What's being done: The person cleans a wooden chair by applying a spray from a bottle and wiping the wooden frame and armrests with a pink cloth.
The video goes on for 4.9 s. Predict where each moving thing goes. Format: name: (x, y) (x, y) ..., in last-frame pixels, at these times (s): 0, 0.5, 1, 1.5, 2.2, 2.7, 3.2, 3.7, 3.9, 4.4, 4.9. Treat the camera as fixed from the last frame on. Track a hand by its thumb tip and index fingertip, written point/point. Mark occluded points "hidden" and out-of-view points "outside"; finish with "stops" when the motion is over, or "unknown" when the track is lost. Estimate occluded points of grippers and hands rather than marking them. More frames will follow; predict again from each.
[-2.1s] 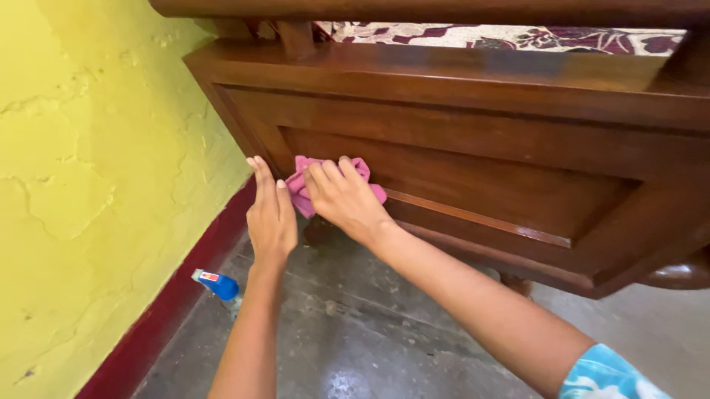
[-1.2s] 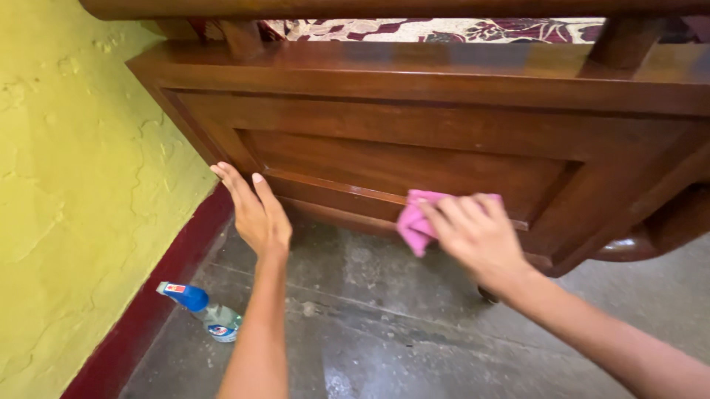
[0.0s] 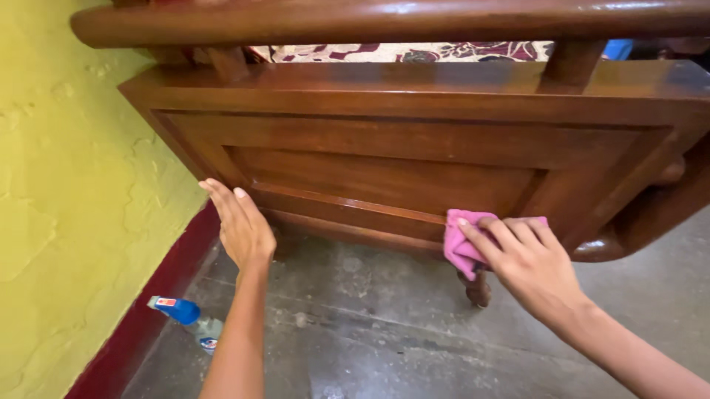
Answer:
pink cloth: (477, 238) (393, 219) (291, 197) (416, 228) (371, 217) (287, 196) (373, 220) (417, 229) (347, 213) (283, 196) (428, 233)
right hand: (498, 256)/(463, 218) (401, 245)/(385, 206) (280, 207)/(270, 187) (438, 247)/(416, 219) (372, 229)/(358, 203) (275, 203)/(265, 184) (390, 233)/(363, 207) (428, 242)/(411, 214) (354, 223)/(339, 202) (281, 207)/(269, 188) (446, 250)/(417, 217)

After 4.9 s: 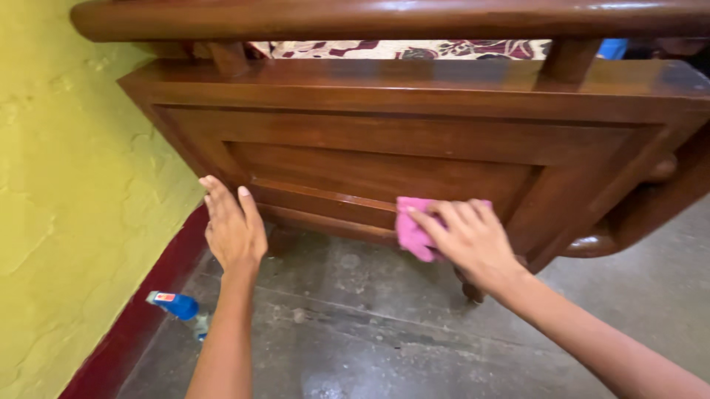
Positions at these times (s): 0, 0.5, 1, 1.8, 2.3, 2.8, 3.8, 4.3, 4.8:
pink cloth: (426, 226) (406, 223) (285, 190) (411, 224) (388, 223) (275, 195) (438, 232) (291, 201) (307, 227)
left hand: (243, 191)/(207, 176) (238, 189)/(208, 176) (244, 192)/(216, 175) (263, 215)/(210, 180) (268, 213)/(209, 180) (259, 217)/(213, 178) (282, 235)/(235, 189) (274, 247)/(234, 189) (265, 253)/(236, 191)
right hand: (445, 244)/(416, 210) (414, 231)/(399, 205) (273, 195)/(268, 178) (420, 246)/(411, 213) (392, 237)/(391, 210) (277, 200)/(270, 184) (444, 250)/(443, 217) (294, 203)/(286, 187) (323, 248)/(287, 228)

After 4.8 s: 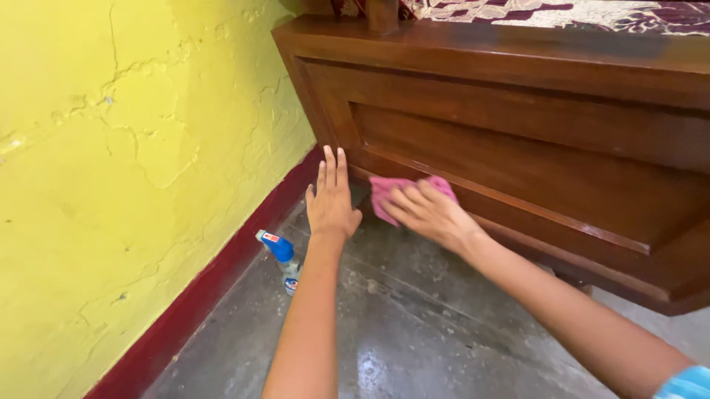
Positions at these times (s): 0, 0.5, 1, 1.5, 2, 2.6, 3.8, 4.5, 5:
pink cloth: (402, 196) (550, 242) (411, 192) (382, 177) (519, 230) (362, 168) (429, 199) (408, 184) (496, 222)
left hand: (352, 214)/(339, 148) (351, 215)/(329, 157) (353, 214)/(324, 158) (347, 214)/(326, 157) (365, 203)/(325, 161) (348, 216)/(328, 161) (349, 209)/(326, 158) (348, 209)/(326, 157) (359, 201)/(326, 157)
right hand: (412, 221)/(383, 194) (538, 267)/(525, 247) (384, 206)/(387, 195) (359, 196)/(362, 185) (500, 255)/(495, 239) (342, 185)/(350, 173) (410, 218)/(411, 204) (393, 205)/(387, 194) (474, 242)/(468, 226)

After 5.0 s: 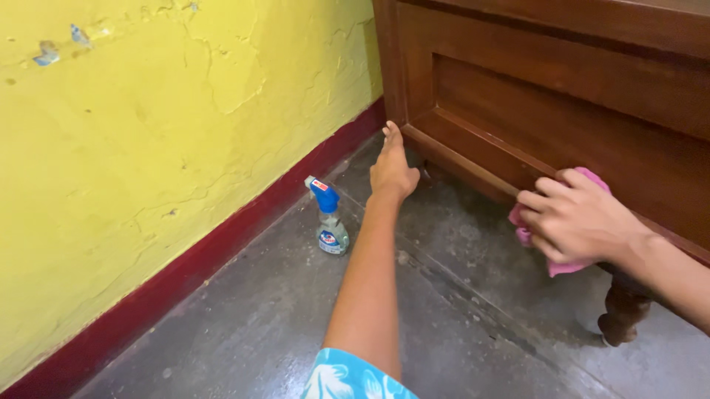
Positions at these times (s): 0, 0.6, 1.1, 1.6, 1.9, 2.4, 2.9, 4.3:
pink cloth: (562, 221) (429, 134) (502, 185) (565, 224) (467, 165) (439, 144) (539, 206) (487, 173)
left hand: (410, 172)/(387, 119) (394, 169)/(395, 127) (399, 170)/(387, 121) (407, 171)/(389, 122) (394, 164)/(393, 123) (387, 169)/(392, 129) (407, 167)/(388, 120) (405, 174)/(392, 122)
right hand: (532, 236)/(527, 220) (403, 146)/(398, 126) (474, 207)/(471, 195) (533, 243)/(525, 230) (445, 184)/(450, 170) (412, 160)/(419, 148) (511, 226)/(502, 210) (460, 193)/(461, 182)

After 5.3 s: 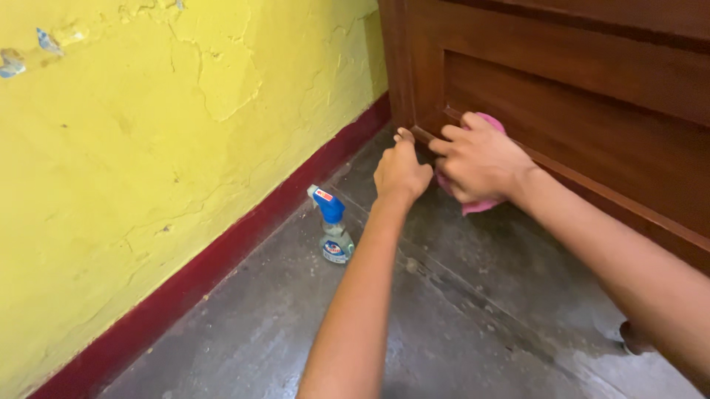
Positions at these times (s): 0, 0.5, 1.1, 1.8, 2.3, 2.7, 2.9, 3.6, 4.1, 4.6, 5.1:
pink cloth: (474, 164) (461, 154) (565, 218) (459, 151) (546, 205) (548, 209) (505, 183) (504, 181) (632, 258) (534, 205) (523, 197)
left hand: (423, 167)/(400, 128) (419, 177)/(398, 126) (446, 176)/(403, 123) (426, 183)/(401, 120) (433, 184)/(399, 124) (428, 183)/(399, 125) (426, 186)/(397, 125) (427, 192)/(398, 125) (531, 195)/(445, 129) (474, 176)/(442, 127) (467, 178)/(442, 128)
right hand: (450, 184)/(458, 175) (439, 177)/(445, 167) (535, 238)/(533, 225) (430, 167)/(434, 150) (514, 223)/(509, 211) (515, 226)/(513, 213) (474, 199)/(484, 191) (470, 199)/(484, 190) (599, 275)/(594, 259) (505, 225)/(514, 209) (498, 219)/(505, 205)

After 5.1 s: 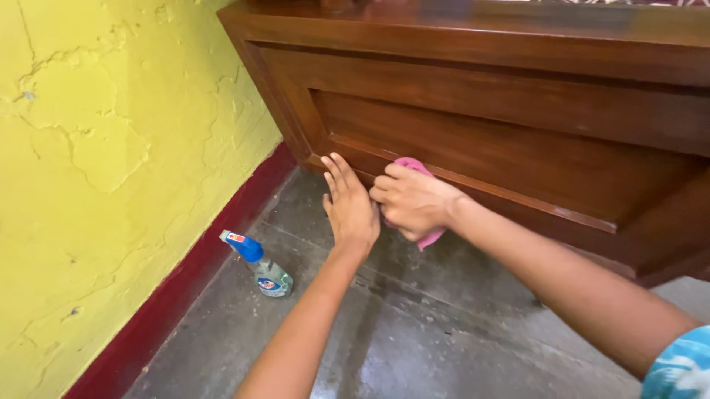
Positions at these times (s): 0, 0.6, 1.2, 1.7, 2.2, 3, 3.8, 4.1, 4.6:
pink cloth: (414, 202) (569, 248) (450, 211) (510, 231) (543, 249) (518, 239) (494, 229) (461, 214) (591, 265)
left hand: (368, 194)/(333, 155) (427, 196)/(338, 156) (412, 202)/(337, 158) (423, 197)/(349, 155) (449, 210)/(363, 157) (435, 209)/(363, 155) (441, 212)/(371, 149) (412, 207)/(376, 147) (436, 219)/(381, 141)
right hand: (399, 227)/(402, 212) (546, 271)/(532, 254) (424, 235)/(434, 221) (484, 256)/(485, 243) (513, 269)/(510, 255) (491, 261)/(486, 244) (464, 248)/(470, 236) (435, 236)/(439, 220) (562, 289)/(551, 267)

